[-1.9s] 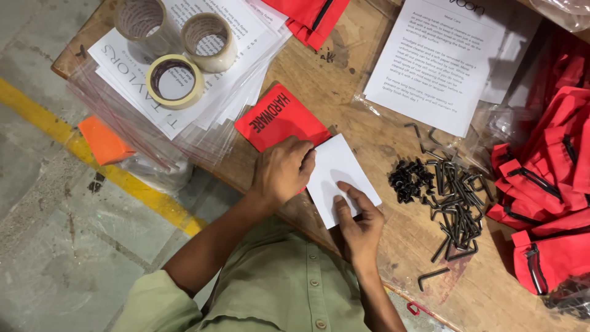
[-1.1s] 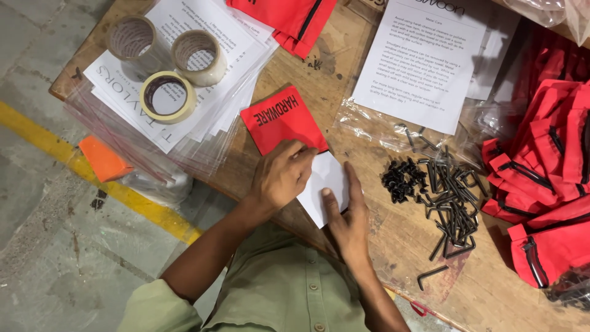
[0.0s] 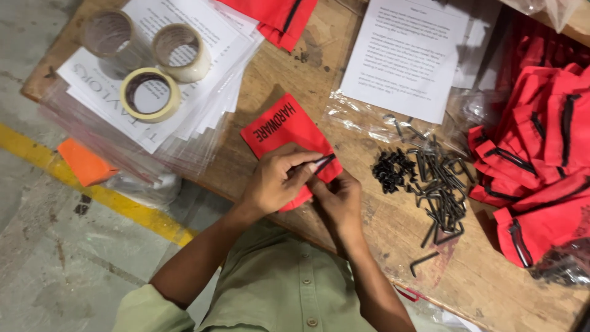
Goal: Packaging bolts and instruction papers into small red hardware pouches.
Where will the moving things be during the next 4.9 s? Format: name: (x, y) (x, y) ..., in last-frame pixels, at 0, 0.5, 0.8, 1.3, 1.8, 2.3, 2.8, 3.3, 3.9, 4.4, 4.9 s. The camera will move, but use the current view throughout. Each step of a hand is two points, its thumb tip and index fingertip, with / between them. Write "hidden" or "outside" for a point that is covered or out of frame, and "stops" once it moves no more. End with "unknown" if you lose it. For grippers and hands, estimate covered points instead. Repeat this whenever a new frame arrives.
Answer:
red HARDWARE zip pouch: (289, 148) (280, 142) (281, 142) (280, 145) (282, 147) (289, 150) (299, 153) (310, 159) (304, 142) (292, 131) (292, 131)
black Allen key: hidden hidden hidden (449, 170) (515, 160) (328, 170) hidden hidden hidden hidden hidden
left hand: (313, 165)/(319, 154) (321, 169)/(321, 154) (309, 174)/(311, 157) (304, 171)/(306, 161) (303, 170)/(304, 160) (307, 165)/(311, 151) (319, 163)/(320, 153) (328, 161)/(330, 152) (312, 173)/(315, 164) (352, 192)/(357, 168) (351, 183)/(379, 189)
right hand: (312, 177)/(311, 171) (421, 175)/(425, 168) (437, 185)/(442, 180) (441, 173)/(452, 166) (499, 166)/(501, 165) (337, 178)/(337, 168) (349, 168)/(358, 157) (334, 182)/(343, 167) (409, 196)/(418, 185) (406, 193)/(410, 186) (393, 205)/(399, 195)

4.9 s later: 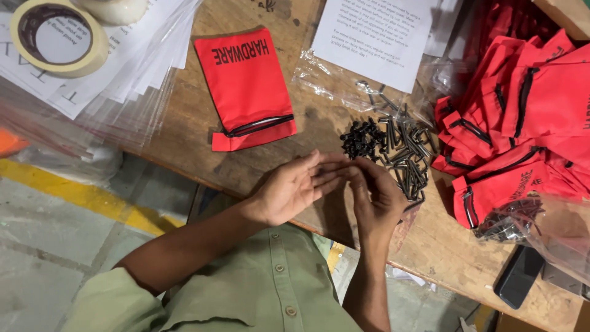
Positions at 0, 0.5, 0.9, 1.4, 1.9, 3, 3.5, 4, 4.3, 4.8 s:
left hand: (312, 150)/(340, 156) (282, 137)/(322, 146) (277, 134)/(323, 143) (277, 134)/(322, 144) (278, 133)/(321, 143) (283, 134)/(326, 146) (280, 132)/(325, 144) stops
right hand: (354, 173)/(361, 163) (358, 171)/(362, 164) (356, 174)/(362, 169) (361, 175)/(370, 168) (352, 172)/(359, 163) (348, 173)/(352, 167) (349, 169)/(358, 163) (349, 165)/(352, 161) (348, 168)/(353, 158) (342, 161)/(352, 152)

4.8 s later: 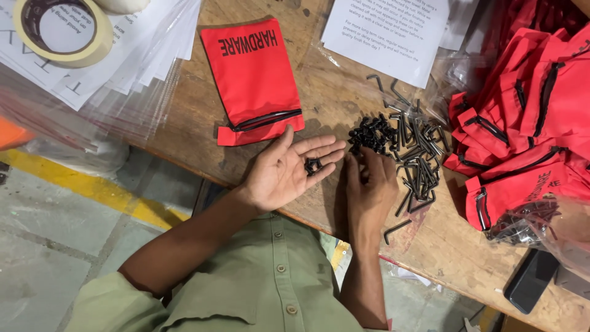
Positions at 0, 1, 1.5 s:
right hand: (352, 159)/(363, 151) (356, 164)/(359, 157) (359, 163)/(365, 164)

